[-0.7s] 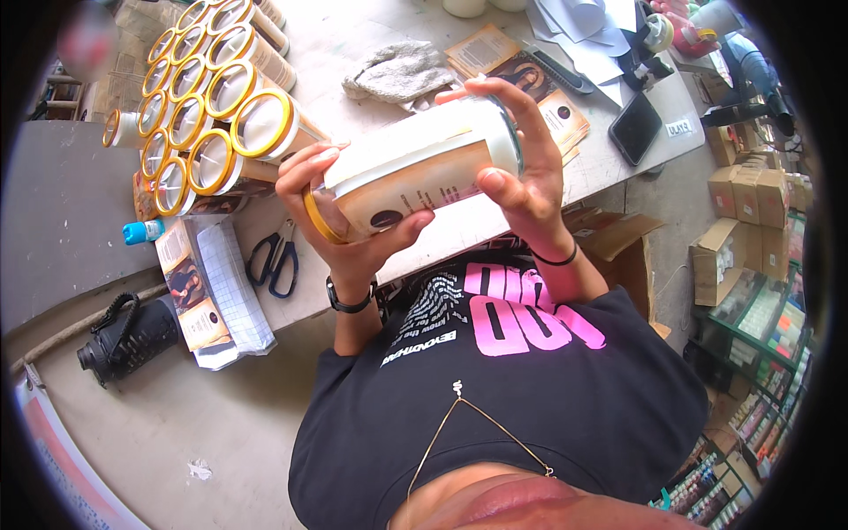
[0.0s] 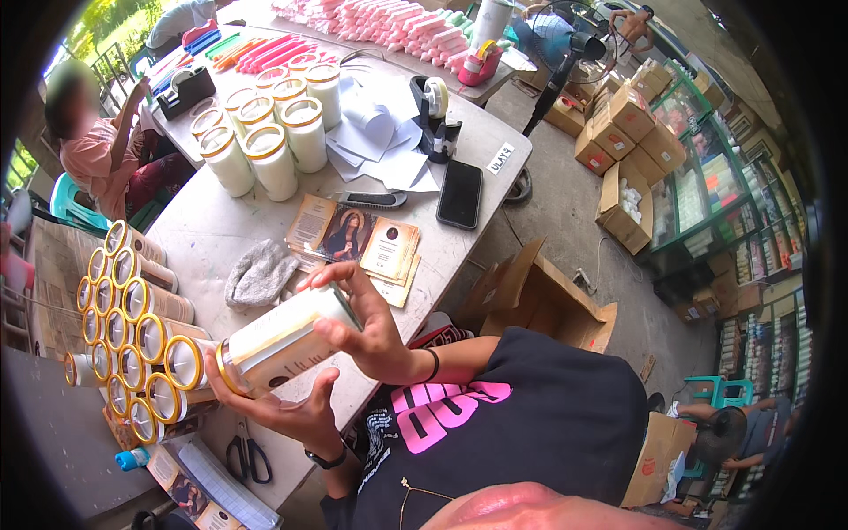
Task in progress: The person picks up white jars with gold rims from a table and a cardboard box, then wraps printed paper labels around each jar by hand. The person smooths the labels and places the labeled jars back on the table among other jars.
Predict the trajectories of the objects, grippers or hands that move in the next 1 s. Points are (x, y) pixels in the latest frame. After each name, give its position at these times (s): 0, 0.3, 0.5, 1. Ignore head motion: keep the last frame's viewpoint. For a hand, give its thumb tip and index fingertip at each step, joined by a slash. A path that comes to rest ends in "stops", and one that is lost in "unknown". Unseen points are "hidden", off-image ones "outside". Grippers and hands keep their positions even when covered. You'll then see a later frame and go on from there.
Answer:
white gold-rimmed jar with paper label: (286, 342) (277, 362) (277, 375) (274, 380)
left hand: (328, 366)/(202, 366) (270, 368)/(198, 368) (222, 386)/(201, 372) (211, 400)/(196, 371)
right hand: (319, 325)/(318, 283) (308, 380)/(314, 332) (307, 404)/(319, 366) (303, 416)/(315, 379)

